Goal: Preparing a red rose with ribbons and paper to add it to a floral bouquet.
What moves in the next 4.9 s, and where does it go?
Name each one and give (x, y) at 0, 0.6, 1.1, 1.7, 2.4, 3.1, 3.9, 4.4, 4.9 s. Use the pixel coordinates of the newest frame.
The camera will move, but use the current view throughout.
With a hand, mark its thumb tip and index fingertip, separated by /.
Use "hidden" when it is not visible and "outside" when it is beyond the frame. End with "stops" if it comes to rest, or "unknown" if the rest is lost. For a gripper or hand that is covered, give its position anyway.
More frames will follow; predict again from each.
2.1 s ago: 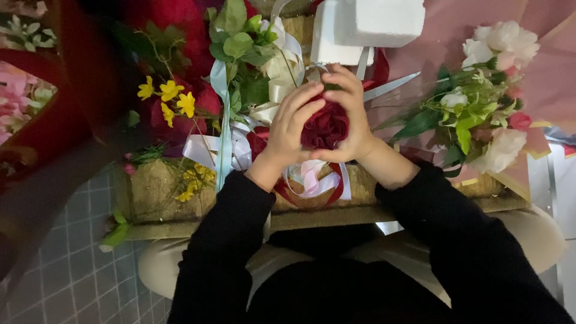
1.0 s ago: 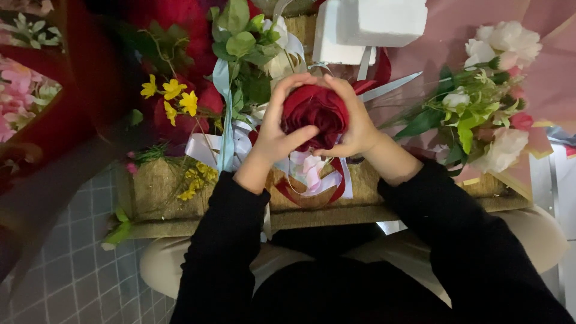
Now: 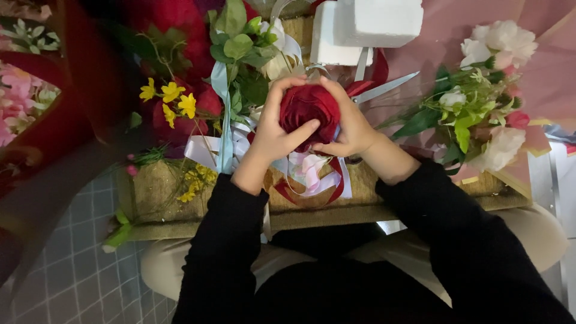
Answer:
red artificial rose: (310, 115) (313, 115) (310, 115) (322, 105) (320, 112) (324, 103) stops
left hand: (319, 121)/(304, 84) (317, 120)/(304, 78) (318, 121)/(302, 82) (330, 164)/(307, 70) (325, 153)/(309, 80) (329, 143)/(302, 109) (328, 147)/(306, 116) (289, 109)/(319, 107) (299, 111)/(304, 107)
right hand: (310, 149)/(321, 77) (319, 146)/(327, 72) (308, 153)/(319, 76) (310, 142)/(345, 58) (300, 149)/(325, 72) (310, 141)/(341, 65) (318, 143)/(338, 67) (314, 140)/(336, 66) (312, 136)/(331, 64)

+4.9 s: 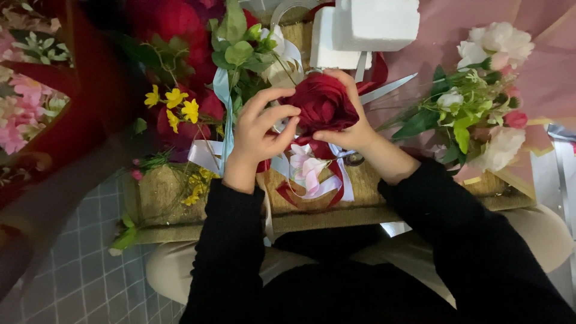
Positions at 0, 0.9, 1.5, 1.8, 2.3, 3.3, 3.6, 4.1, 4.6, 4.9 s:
red artificial rose: (321, 105) (314, 115) (309, 118) (311, 120) (311, 116) (305, 125) (306, 127) (310, 128) (315, 133) (311, 118)
left hand: (296, 115)/(301, 111) (324, 146)/(301, 76) (323, 147)/(296, 87) (328, 151)/(303, 89) (329, 150)/(305, 88) (289, 121)/(299, 87) (254, 105)/(296, 72) (275, 87)/(300, 82) (312, 121)/(308, 99) (319, 126)/(285, 84)
right hand: (309, 139)/(326, 68) (297, 144)/(326, 70) (297, 152)/(335, 83) (305, 172)/(329, 84) (299, 151)/(328, 69) (299, 159)/(309, 104) (294, 151)/(311, 107) (305, 158)/(323, 105) (313, 138)/(331, 120) (299, 144)/(318, 79)

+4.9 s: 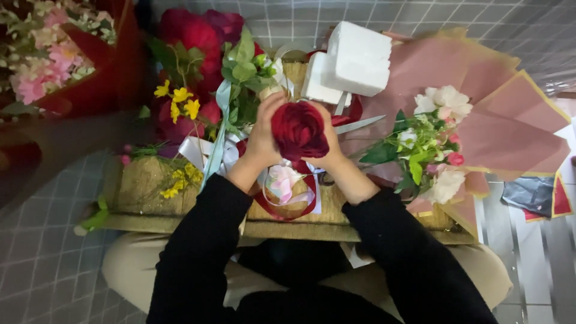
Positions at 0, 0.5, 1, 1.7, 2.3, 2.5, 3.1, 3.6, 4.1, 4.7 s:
left hand: (305, 141)/(284, 98) (305, 136)/(285, 98) (309, 150)/(296, 96) (299, 127)/(293, 102) (291, 124)/(285, 107) (291, 124)/(285, 107) (295, 124)/(289, 108) (293, 122)/(287, 106) (292, 124)/(286, 100) (281, 118)/(284, 101)
right hand: (284, 153)/(311, 101) (289, 165)/(328, 101) (288, 161)/(319, 93) (284, 157)/(308, 103) (281, 154)/(300, 105) (281, 154)/(299, 105) (282, 155)/(301, 106) (282, 155)/(299, 105) (282, 154)/(302, 107) (291, 161)/(300, 111)

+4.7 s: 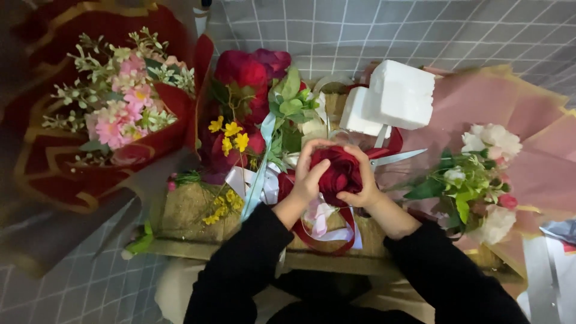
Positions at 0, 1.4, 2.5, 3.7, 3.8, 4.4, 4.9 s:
left hand: (331, 159)/(332, 141) (345, 210)/(354, 139) (352, 181)/(339, 159) (362, 182)/(347, 150) (361, 182)/(345, 150) (362, 184)/(347, 153) (348, 172)/(345, 153)
right hand: (336, 200)/(345, 149) (328, 202)/(353, 152) (325, 181)/(342, 162) (326, 187)/(352, 146) (334, 183)/(350, 146) (332, 193)/(349, 151) (328, 191)/(347, 151)

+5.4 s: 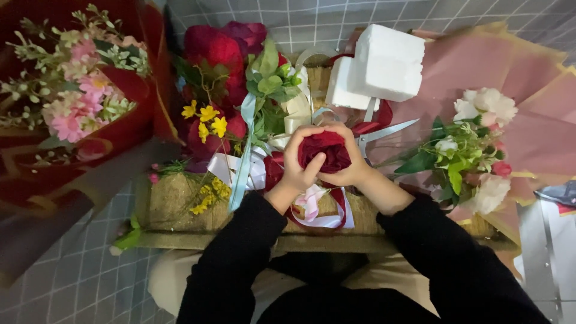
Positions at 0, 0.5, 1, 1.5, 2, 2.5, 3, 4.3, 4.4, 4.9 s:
red artificial rose: (324, 152) (324, 152) (324, 153) (324, 153) (321, 156) (324, 154) (327, 158) (331, 155) (331, 155) (336, 159)
left hand: (325, 152)/(323, 132) (322, 150)/(322, 132) (323, 151)/(323, 133) (319, 150)/(322, 134) (320, 152)/(320, 142) (329, 160)/(316, 122) (341, 178)/(322, 148) (349, 198)/(341, 132) (351, 187)/(339, 128) (349, 176)/(338, 149)
right hand: (309, 172)/(325, 130) (309, 171)/(325, 129) (308, 173)/(325, 130) (309, 173)/(326, 131) (310, 170)/(323, 144) (311, 178)/(329, 134) (312, 180)/(328, 133) (315, 170)/(334, 126) (313, 170)/(332, 128) (320, 169)/(339, 136)

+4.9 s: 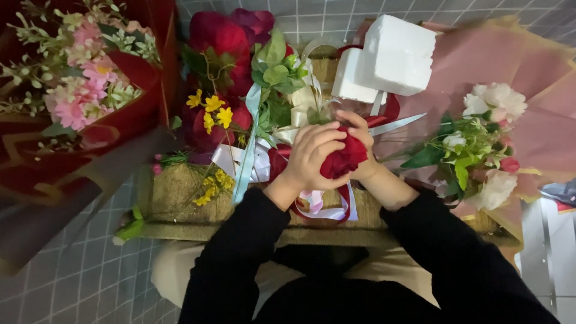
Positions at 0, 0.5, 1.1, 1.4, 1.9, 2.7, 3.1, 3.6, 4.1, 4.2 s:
red artificial rose: (343, 155) (336, 151) (336, 146) (337, 148) (337, 153) (329, 148) (328, 146) (333, 151) stops
left hand: (355, 172)/(345, 144) (353, 164)/(340, 130) (352, 170)/(334, 115) (329, 160)/(330, 107) (340, 177)/(339, 110) (337, 171)/(325, 108) (342, 171)/(338, 115) (347, 173)/(340, 125) (343, 167)/(340, 126) (346, 169)/(339, 132)
right hand: (326, 165)/(347, 131) (321, 170)/(339, 137) (318, 159)/(316, 142) (320, 156)/(324, 143) (318, 159)/(331, 154) (319, 161)/(320, 137) (328, 185)/(336, 132) (323, 188)/(350, 111) (322, 190)/(341, 109) (322, 188)/(341, 108)

